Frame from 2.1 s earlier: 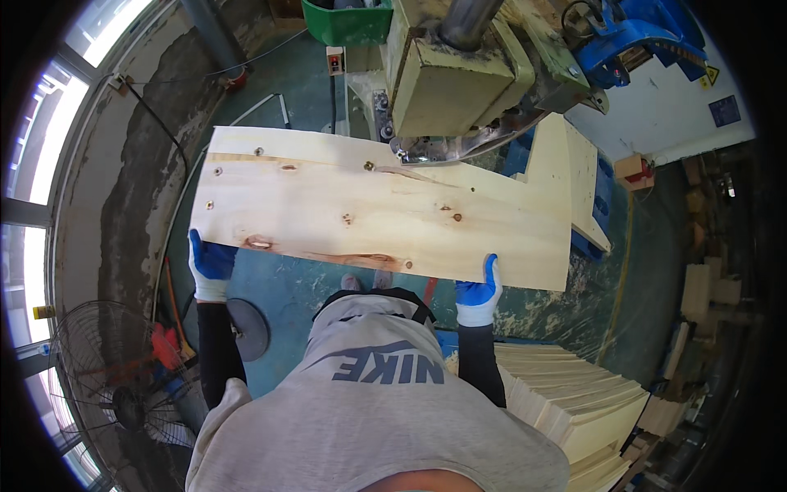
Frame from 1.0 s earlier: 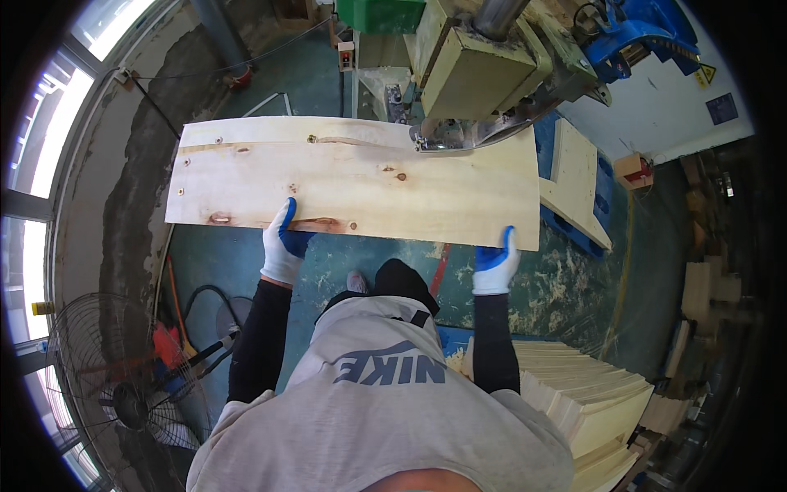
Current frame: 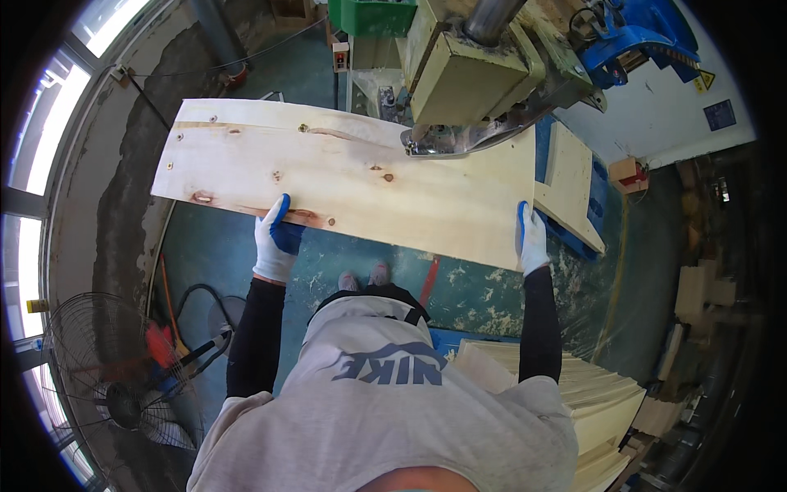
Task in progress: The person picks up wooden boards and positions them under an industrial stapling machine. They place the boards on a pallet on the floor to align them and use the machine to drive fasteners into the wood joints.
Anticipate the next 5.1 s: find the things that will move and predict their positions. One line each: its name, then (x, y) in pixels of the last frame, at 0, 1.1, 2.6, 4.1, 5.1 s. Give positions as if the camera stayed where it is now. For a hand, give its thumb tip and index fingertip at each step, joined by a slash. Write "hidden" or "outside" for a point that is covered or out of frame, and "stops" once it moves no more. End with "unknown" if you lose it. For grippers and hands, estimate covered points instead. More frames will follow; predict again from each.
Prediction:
L-shaped plywood board with reddish knots: (382, 181) (245, 197) (212, 180) (179, 225) (231, 231)
left hand: (280, 203)/(284, 189) (250, 229)/(243, 215) (199, 208)/(191, 197) (168, 242)/(170, 233) (208, 256)/(215, 249)
right hand: (525, 205)/(515, 204) (408, 229)/(402, 226) (364, 249)/(357, 238) (372, 190)/(366, 199) (412, 239)/(402, 232)

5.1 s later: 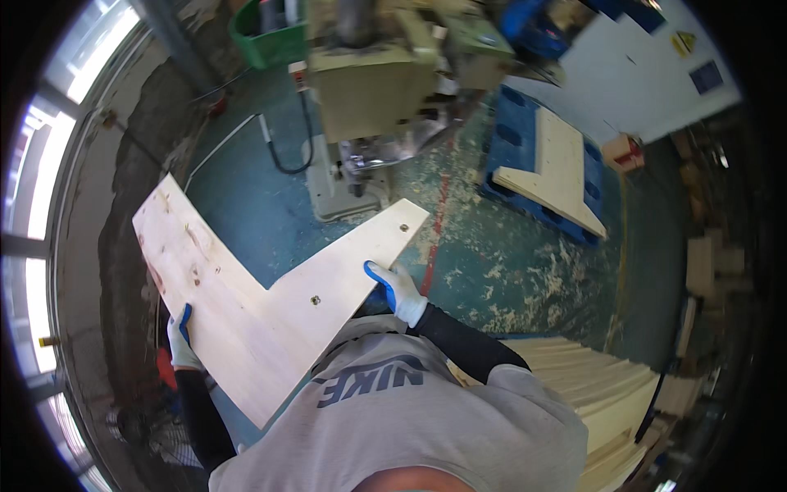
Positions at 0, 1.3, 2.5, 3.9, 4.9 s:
L-shaped plywood board with reddish knots: (200, 283) (633, 183) (569, 173) (565, 179) (567, 180)
left hand: (189, 305)/(195, 296) (633, 175)/(628, 173) (561, 190)/(555, 185) (546, 142)/(539, 134) (536, 133)/(528, 130)
right hand: (370, 264)/(362, 257) (641, 195)/(640, 195) (579, 174)/(579, 175) (580, 165)/(582, 168) (574, 161)/(575, 160)

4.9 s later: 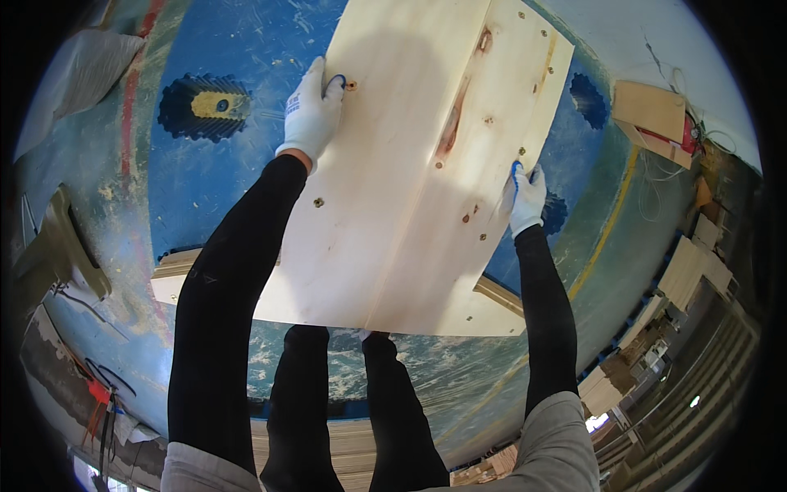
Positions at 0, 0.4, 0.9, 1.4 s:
left hand: (339, 76)/(320, 61) (344, 110)/(318, 78) (423, 291)/(404, 259) (413, 287)/(397, 258)
right hand: (517, 163)/(524, 155) (514, 169)/(529, 163) (477, 258)/(487, 245) (474, 255)/(488, 241)

